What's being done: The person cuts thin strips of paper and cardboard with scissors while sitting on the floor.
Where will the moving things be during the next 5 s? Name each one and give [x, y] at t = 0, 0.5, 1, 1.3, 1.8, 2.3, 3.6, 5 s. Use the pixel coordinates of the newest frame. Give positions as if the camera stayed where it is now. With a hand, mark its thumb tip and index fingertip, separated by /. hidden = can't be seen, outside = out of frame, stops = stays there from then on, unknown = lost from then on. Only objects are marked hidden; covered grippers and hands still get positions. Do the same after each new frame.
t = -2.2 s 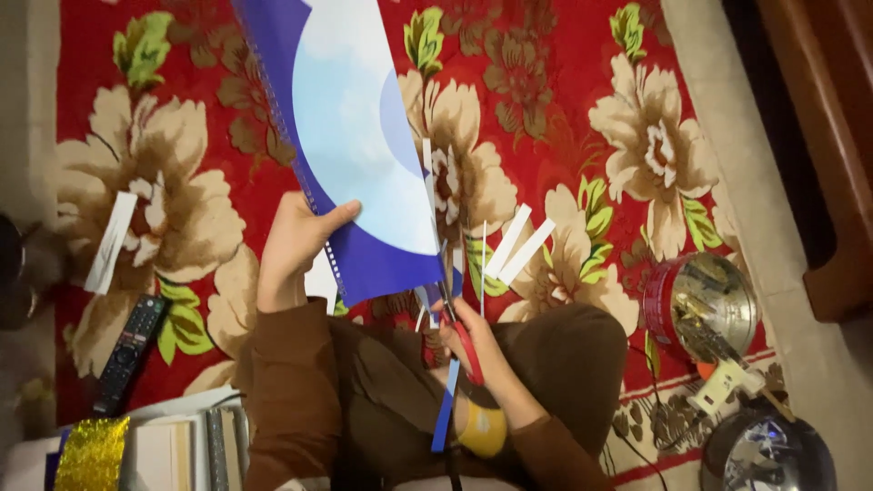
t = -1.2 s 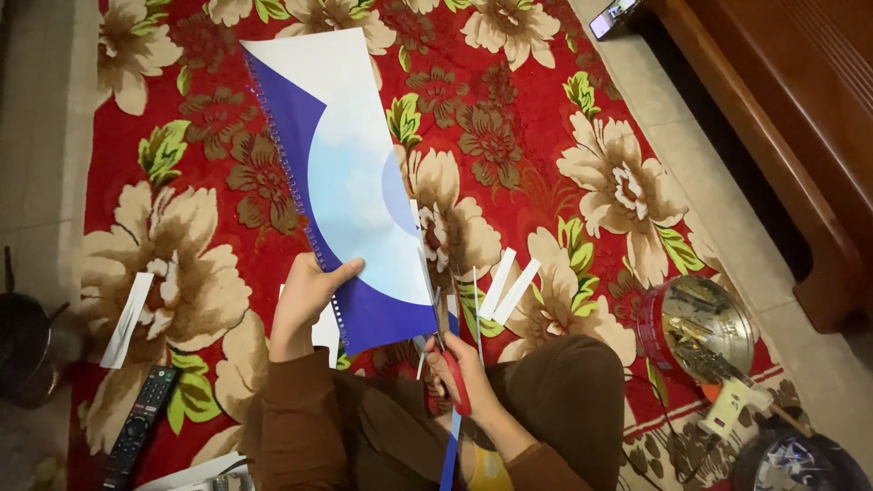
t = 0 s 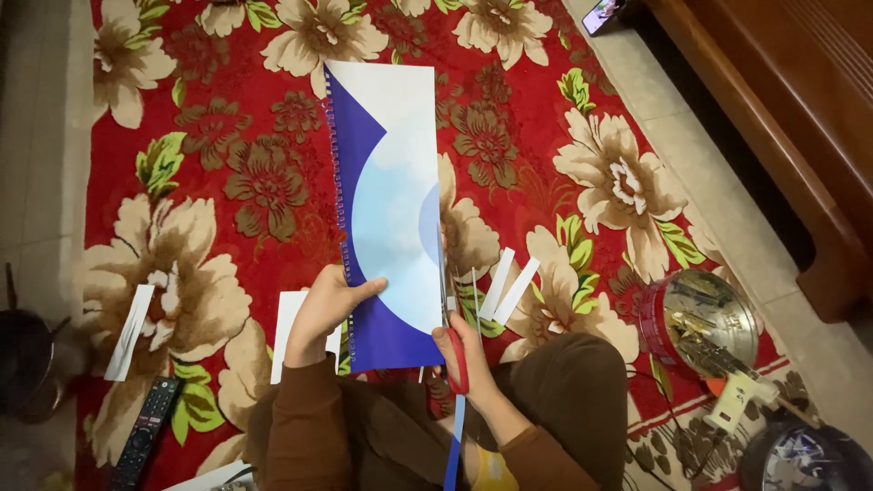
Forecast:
red-handled scissors: [450, 321] [461, 316] [474, 300] [477, 302] [485, 282] [495, 269] [493, 243] [575, 249]
blue and white notebook cover: [387, 218] [408, 232] [424, 242] [425, 247] [430, 252] [434, 263] [428, 266] [340, 210]
left hand: [387, 286]/[377, 298] [401, 296]/[391, 306] [406, 308]/[397, 315] [411, 309]/[400, 317] [413, 312]/[407, 319] [417, 320]/[409, 325] [418, 326]/[404, 333] [363, 261]/[355, 269]
right hand: [435, 322]/[433, 335] [449, 303]/[441, 315] [465, 284]/[458, 300] [465, 280]/[472, 310] [475, 263]/[475, 286] [488, 253]/[483, 276] [478, 230]/[472, 243] [507, 265]/[493, 252]

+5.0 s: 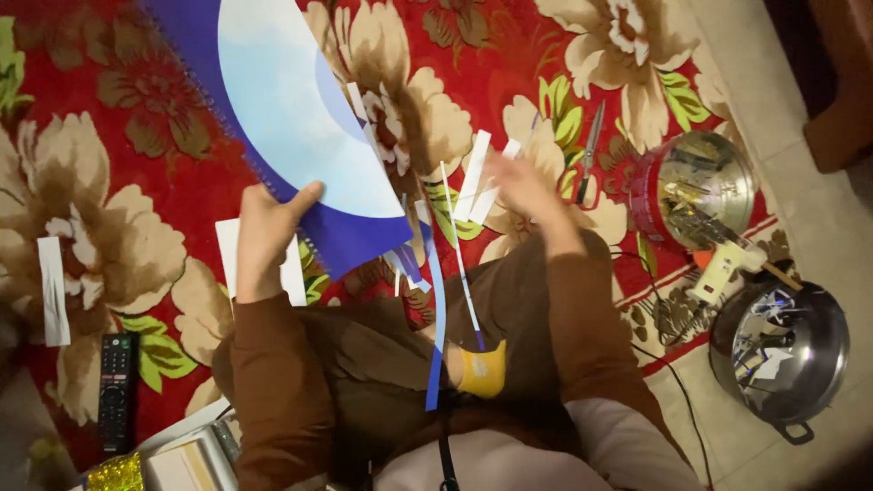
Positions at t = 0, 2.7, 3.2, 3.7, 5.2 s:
red-handled scissors: [591, 161] hidden hidden hidden [593, 184]
blue and white notebook cover: [293, 109] hidden hidden [595, 87] [595, 87]
long folded brown cardboard: hidden hidden hidden outside [297, 196]

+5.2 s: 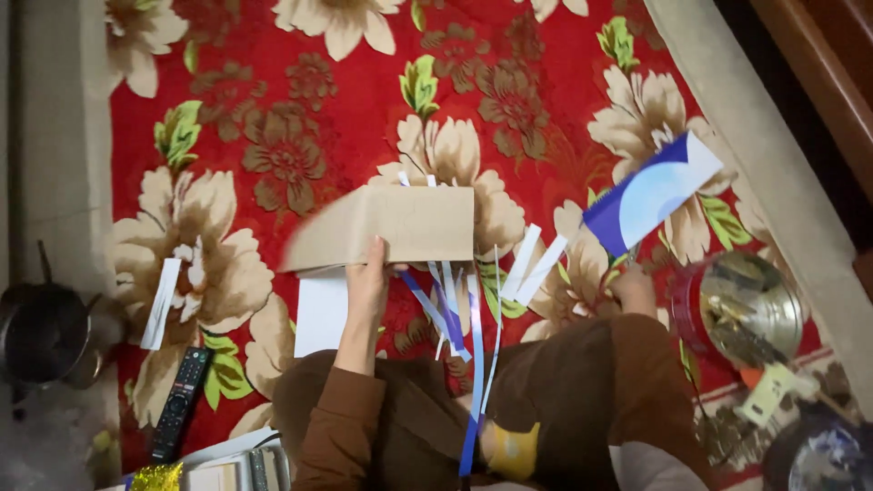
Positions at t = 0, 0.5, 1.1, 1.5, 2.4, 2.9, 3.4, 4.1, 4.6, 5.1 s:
red-handled scissors: [632, 259] [562, 278] [445, 310] [429, 275] [425, 277] [428, 262] [427, 262] [503, 240] [495, 248] [496, 249]
long folded brown cardboard: [382, 228] [342, 246] [344, 223] [343, 227] [341, 232] [345, 235] [343, 237] [167, 153] [230, 187] [230, 187]
small cardboard square with drawn outline: hidden hidden hidden hidden hidden hidden hidden [441, 213] [439, 219] [460, 216]
left hand: [377, 235]/[379, 229] [386, 226]/[378, 229] [401, 223]/[394, 225] [407, 229]/[401, 234] [406, 230]/[401, 235] [407, 238]/[402, 249] [407, 241]/[402, 248] [267, 219]/[249, 218] [393, 227]/[395, 222] [415, 225]/[419, 214]
right hand: [607, 283]/[629, 271] [623, 272]/[624, 281] [446, 317]/[432, 324] [420, 277]/[416, 281] [416, 279]/[417, 289] [416, 255]/[418, 271] [413, 259]/[416, 274] [494, 246]/[493, 255] [491, 252]/[487, 253] [493, 240]/[492, 237]

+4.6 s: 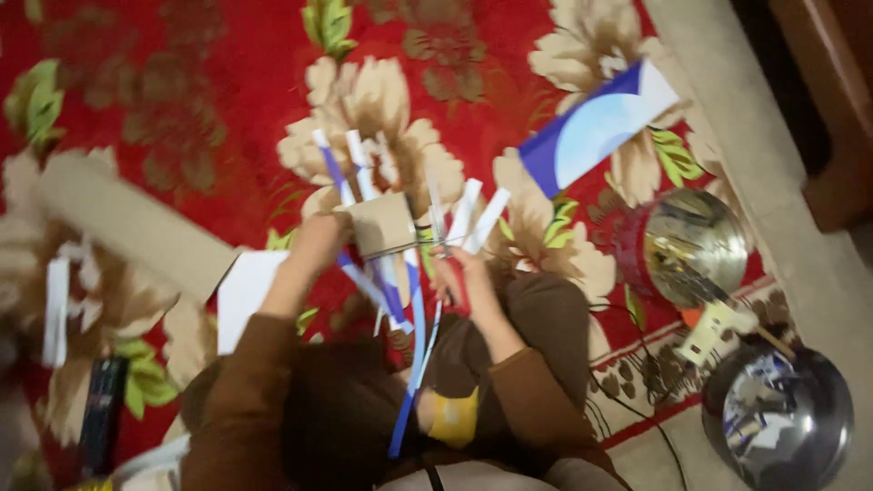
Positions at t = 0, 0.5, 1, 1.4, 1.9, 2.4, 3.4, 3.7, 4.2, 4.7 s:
red-handled scissors: [445, 248] [447, 249] [447, 218] [441, 218] [368, 312] [357, 299] [354, 304] [365, 299] [372, 297] [376, 295]
small cardboard square with drawn outline: [381, 225] [400, 222] [362, 234] [311, 255] [236, 232] [228, 239] [249, 250] [257, 246] [239, 251] [247, 256]
left hand: [337, 231]/[340, 225] [360, 228]/[364, 215] [369, 242]/[358, 235] [367, 263]/[353, 250] [317, 227]/[308, 221] [311, 233]/[304, 237] [335, 244]/[321, 239] [342, 250]/[328, 247] [340, 257]/[322, 253] [334, 260]/[319, 254]
right hand: [441, 254]/[438, 254] [442, 240]/[442, 236] [412, 245]/[430, 217] [396, 251]/[422, 218] [350, 330]/[351, 302] [337, 324]/[340, 294] [331, 329]/[324, 303] [344, 327]/[343, 304] [355, 324]/[354, 301] [372, 331]/[362, 310]

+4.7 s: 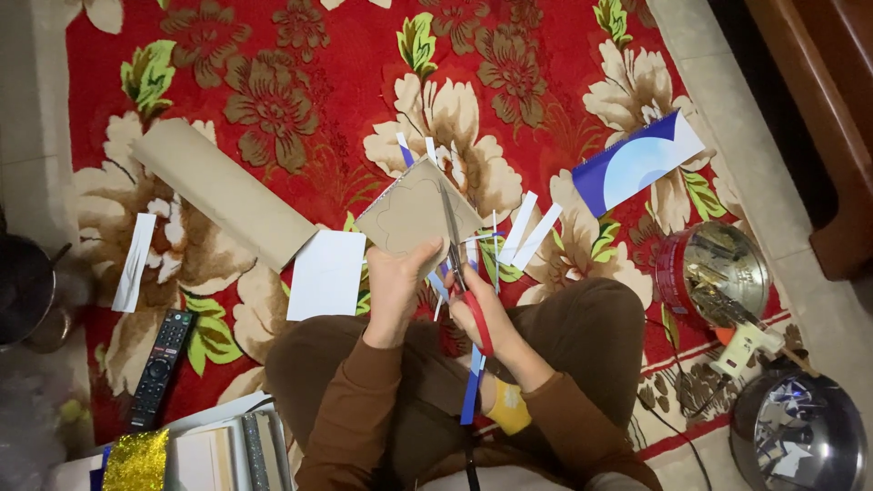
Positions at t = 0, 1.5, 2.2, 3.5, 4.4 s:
red-handled scissors: [458, 273] [461, 295] [451, 280] [458, 269] [457, 279]
small cardboard square with drawn outline: [417, 215] [429, 259] [401, 266] [406, 220] [401, 229]
left hand: [443, 234]/[423, 230] [435, 238]/[421, 243] [401, 247]/[392, 251] [425, 235]/[393, 212] [414, 250]/[387, 215]
right hand: [455, 306]/[445, 287] [435, 309]/[443, 339] [444, 315]/[424, 276] [443, 299]/[439, 281] [451, 306]/[442, 292]

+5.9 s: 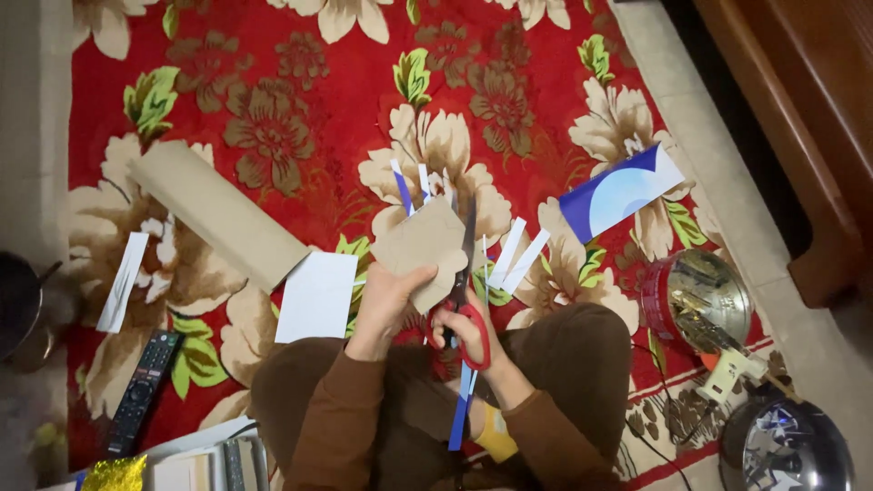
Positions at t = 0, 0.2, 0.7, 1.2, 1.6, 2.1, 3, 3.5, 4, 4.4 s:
small cardboard square with drawn outline: [421, 251] [421, 252] [444, 257] [443, 255] [443, 260] [433, 254] [408, 267] [400, 271] stops
left hand: [443, 259]/[420, 251] [445, 257]/[422, 247] [449, 267]/[441, 263] [447, 265]/[443, 262] [437, 256]/[429, 253] [442, 252]/[428, 246] [413, 267]/[404, 258] [398, 278]/[394, 270] [398, 286]/[398, 275] [397, 285]/[397, 274]
right hand: [439, 311]/[438, 304] [443, 312]/[440, 295] [452, 307]/[447, 289] [449, 304]/[444, 288] [450, 297]/[444, 279] [451, 308]/[450, 313] [449, 328]/[444, 316] [461, 333]/[451, 323] [462, 330]/[454, 323] [468, 333]/[462, 329]

